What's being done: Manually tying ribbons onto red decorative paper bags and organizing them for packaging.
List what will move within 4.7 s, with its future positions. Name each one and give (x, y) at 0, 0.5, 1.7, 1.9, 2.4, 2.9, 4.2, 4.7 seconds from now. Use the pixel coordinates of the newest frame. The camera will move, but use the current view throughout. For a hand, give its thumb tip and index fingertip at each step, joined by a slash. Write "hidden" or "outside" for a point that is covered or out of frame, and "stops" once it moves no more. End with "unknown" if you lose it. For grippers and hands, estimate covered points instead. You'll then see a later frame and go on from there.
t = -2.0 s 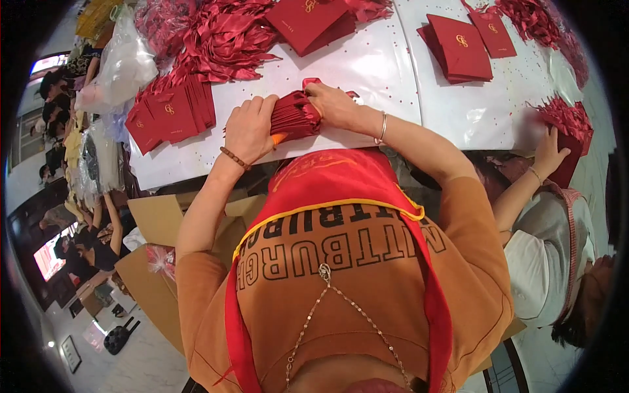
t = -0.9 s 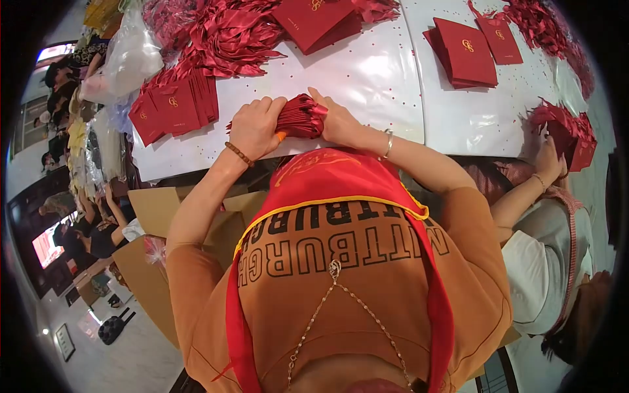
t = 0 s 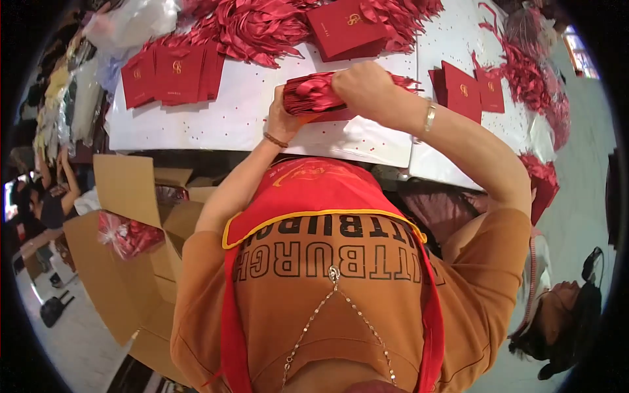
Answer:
stack of red paper bags with ribbon handles: (322, 96) (320, 109) (306, 112) (310, 114) (309, 110) (297, 111) (295, 120) (286, 141)
left hand: (320, 114)/(299, 86) (322, 133)/(275, 72) (311, 107)/(326, 95) (307, 111)/(320, 100) (306, 114)/(320, 90) (228, 81)/(260, 63) (294, 115)/(289, 84) (277, 138)/(284, 111)
right hand: (351, 93)/(351, 93) (346, 97)/(348, 95) (336, 119)/(337, 116) (343, 128)/(342, 100) (316, 127)/(334, 79) (315, 128)/(326, 90) (332, 132)/(337, 123) (376, 97)/(369, 100)

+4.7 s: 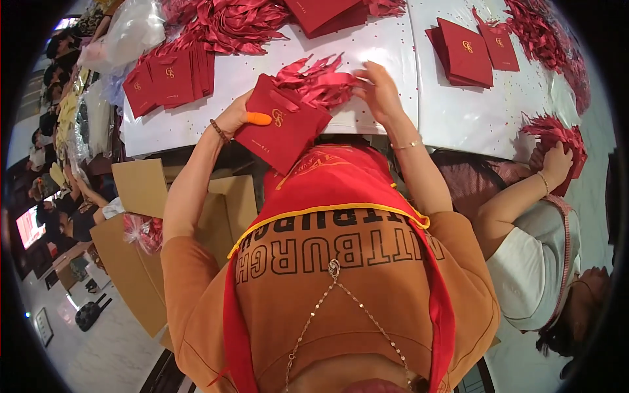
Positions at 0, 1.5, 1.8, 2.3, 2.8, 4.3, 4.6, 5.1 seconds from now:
stack of red paper bags with ribbon handles: (281, 123) (276, 119) (277, 116) (276, 114) (283, 116) (300, 83) (261, 110) (248, 103)
left hand: (270, 121)/(277, 93) (260, 112)/(270, 99) (260, 110)/(271, 98) (261, 108)/(270, 96) (266, 107)/(276, 90) (284, 95)/(270, 67) (247, 109)/(249, 97) (235, 105)/(230, 99)
right hand: (369, 64)/(362, 68) (305, 130)/(305, 90) (305, 124)/(306, 87) (307, 114)/(307, 85) (364, 56)/(362, 59) (393, 74)/(382, 63) (272, 103)/(280, 105) (247, 77)/(278, 78)

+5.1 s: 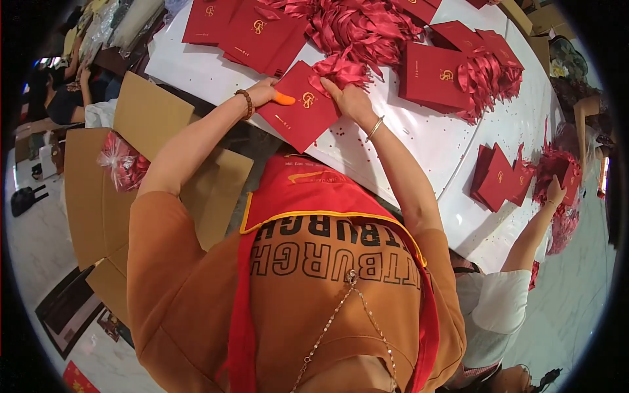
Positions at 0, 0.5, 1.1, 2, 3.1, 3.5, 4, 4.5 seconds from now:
stack of red paper bags with ribbon handles: (302, 105) (295, 95) (299, 97) (291, 95) (297, 95) stops
stack of red paper bags with ribbon handles: (262, 37) (262, 37) (262, 37) (262, 37) (270, 22) (261, 34) (338, 15) (384, 133)
left hand: (291, 101)/(285, 88) (285, 87)/(274, 80) (288, 91)/(281, 84) (265, 70)/(259, 73) (256, 39)/(238, 21) (255, 58)/(235, 31) (313, 39)/outside (367, 145)/(370, 103)
right hand: (321, 84)/(341, 100) (316, 73)/(336, 88) (332, 101)/(338, 88) (300, 85)/(302, 63) (300, 33)/outside (284, 59)/(282, 2) (351, 81)/outside (378, 161)/(415, 131)

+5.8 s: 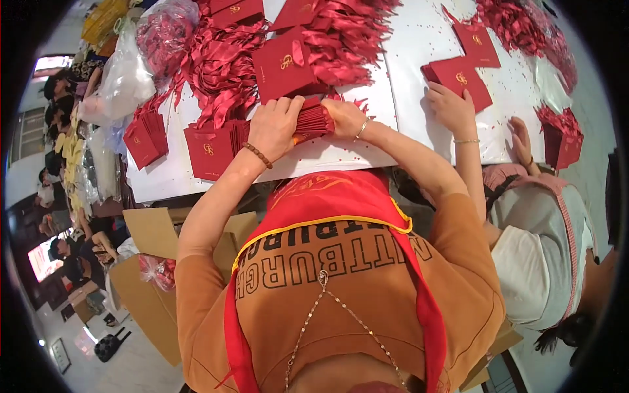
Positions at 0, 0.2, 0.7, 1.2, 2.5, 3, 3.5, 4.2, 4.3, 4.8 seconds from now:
stack of red paper bags with ribbon handles: (305, 120) (315, 132) (300, 137) (148, 165) (189, 158) (184, 160) (169, 157) stops
stack of red paper bags with ribbon handles: (286, 67) (286, 67) (286, 67) (286, 67) (286, 67) (286, 67) (286, 67) (294, 78) (291, 83) (319, 76)
left hand: (300, 130)/(301, 101) (306, 138)/(306, 119) (282, 141)/(280, 118) (139, 165)/(140, 151) (180, 151)/(177, 143) (173, 151)/(157, 140) (212, 99)/(205, 76) (292, 82)/(292, 46) (291, 85)/(294, 46) (316, 87)/(311, 53)
right hand: (319, 127)/(320, 113) (331, 132)/(330, 118) (321, 149)/(308, 118) (221, 170)/(200, 149) (239, 149)/(233, 129) (231, 152)/(227, 133) (303, 125)/(309, 117) (305, 88)/(311, 93) (304, 94)/(310, 97) (335, 109)/(338, 96)

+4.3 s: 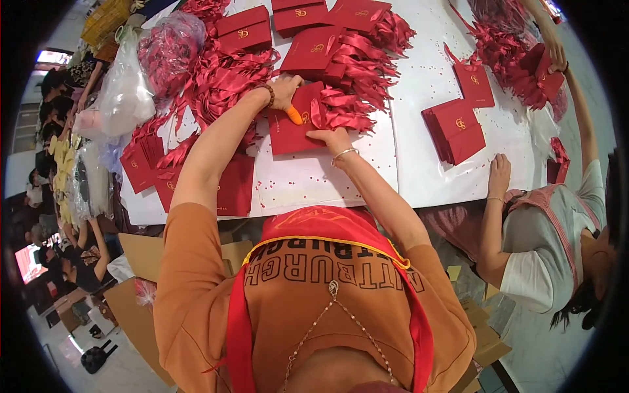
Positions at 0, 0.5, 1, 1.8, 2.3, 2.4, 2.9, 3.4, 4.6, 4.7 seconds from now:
stack of red paper bags with ribbon handles: (298, 120) (328, 118) (338, 136) (336, 131) (328, 133) (328, 132) (342, 140) (342, 146) (318, 135) (308, 145)
left hand: (297, 121)/(302, 80) (327, 131)/(323, 95) (327, 140)/(336, 116) (330, 141)/(339, 110) (269, 103)/(302, 95) (266, 102)/(301, 93) (341, 152)/(344, 124) (339, 150)/(341, 131) (318, 134)/(311, 112) (307, 130)/(302, 108)
right hand: (311, 132)/(315, 135) (340, 150)/(342, 136) (351, 132)/(351, 115) (342, 155)/(359, 96) (340, 159)/(358, 103) (339, 153)/(356, 102) (344, 151)/(353, 123) (351, 164)/(347, 111) (346, 126)/(348, 121) (350, 115)/(352, 100)

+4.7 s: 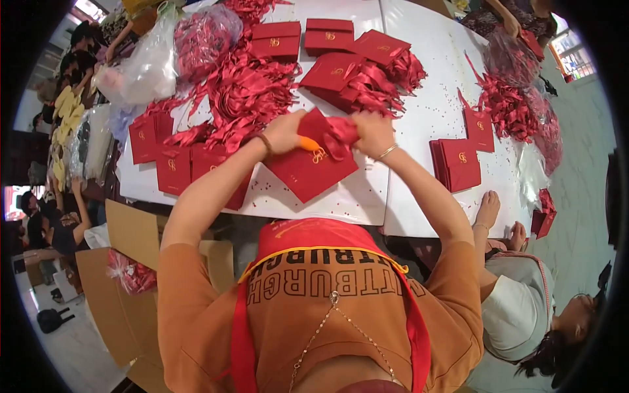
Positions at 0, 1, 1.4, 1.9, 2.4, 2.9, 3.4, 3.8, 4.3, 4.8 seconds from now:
stack of red paper bags with ribbon handles: (311, 157) (321, 187) (328, 166) (324, 187) (325, 181) (329, 183) (324, 163) (317, 177) (358, 171) (407, 163)
left hand: (313, 143)/(313, 122) (311, 168)/(320, 164) (302, 150)/(319, 152) (307, 168)/(323, 160) (318, 164)/(326, 155) (329, 175)/(326, 152) (324, 163)/(324, 149) (315, 160)/(319, 139) (354, 147)/(362, 144) (402, 151)/(399, 146)
right hand: (354, 138)/(358, 125) (356, 141)/(339, 152) (350, 177)/(356, 130) (350, 165)/(349, 144) (371, 146)/(356, 149) (342, 139)/(339, 138) (350, 123)/(341, 127) (366, 121)/(355, 121) (410, 163)/(376, 155) (430, 175)/(425, 173)

